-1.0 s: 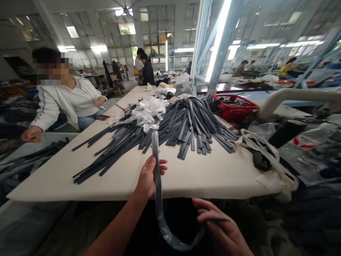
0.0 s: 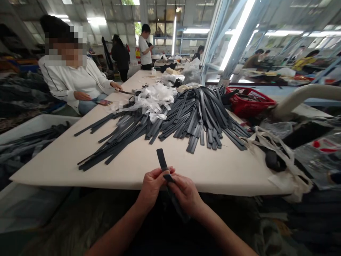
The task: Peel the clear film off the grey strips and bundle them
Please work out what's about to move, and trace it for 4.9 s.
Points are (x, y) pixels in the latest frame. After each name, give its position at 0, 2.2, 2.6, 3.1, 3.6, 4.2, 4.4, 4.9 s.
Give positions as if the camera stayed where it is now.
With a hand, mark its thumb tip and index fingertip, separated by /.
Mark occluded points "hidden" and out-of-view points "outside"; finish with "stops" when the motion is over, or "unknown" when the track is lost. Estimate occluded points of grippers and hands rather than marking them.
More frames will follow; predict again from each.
clear plastic film sleeve: (169, 193) (121, 207) (59, 125) outside hidden hidden hidden hidden
long grey strip: (173, 198) (125, 207) (59, 125) outside hidden hidden hidden hidden
clear plastic film sleeve: hidden hidden hidden hidden (159, 114) (162, 113) (154, 115) (122, 115)
left hand: (168, 170)/(171, 168) (45, 204)/(65, 195) outside outside (100, 123)/(100, 128) (159, 115)/(158, 118) (154, 111)/(154, 115) (123, 108)/(123, 104)

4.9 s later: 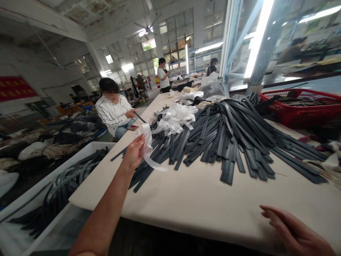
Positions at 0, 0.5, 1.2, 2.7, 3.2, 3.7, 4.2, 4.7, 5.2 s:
clear plastic film sleeve: (147, 148) (156, 149) (158, 162) (137, 168) (142, 171) (146, 175) (141, 174) (141, 177) (140, 177)
long grey strip: hidden hidden hidden hidden (222, 132) (235, 143) (216, 162) (218, 195) (217, 198)
left hand: (147, 140)/(147, 135) (156, 140)/(155, 133) (158, 165)/(159, 169) (143, 170)/(144, 173) unknown
right hand: (266, 214)/(258, 206) (163, 176)/(162, 174) (170, 168)/(170, 176) (250, 182)/(239, 176) (208, 145)/(208, 141) (229, 163)/(232, 164) (202, 184)/(204, 192) (191, 214)/(198, 226) (191, 212)/(198, 225)

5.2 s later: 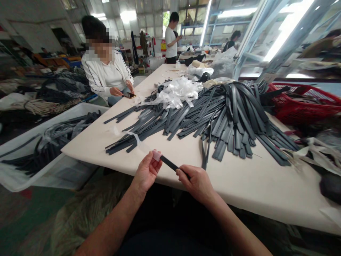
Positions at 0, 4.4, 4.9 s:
clear plastic film sleeve: (135, 137) (170, 193) (172, 196)
long grey strip: (202, 164) (180, 203) (172, 196)
left hand: (151, 152)/(154, 151) (181, 203)/(183, 192) (120, 139)/(125, 136)

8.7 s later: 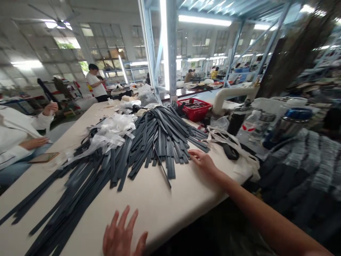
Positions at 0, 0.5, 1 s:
long grey strip: (157, 151) (162, 163) (175, 166)
left hand: (139, 230)/(136, 214) (141, 226)/(142, 211) (128, 172)/(129, 165)
right hand: (192, 156)/(187, 155) (159, 167)/(160, 170) (217, 177)/(219, 184)

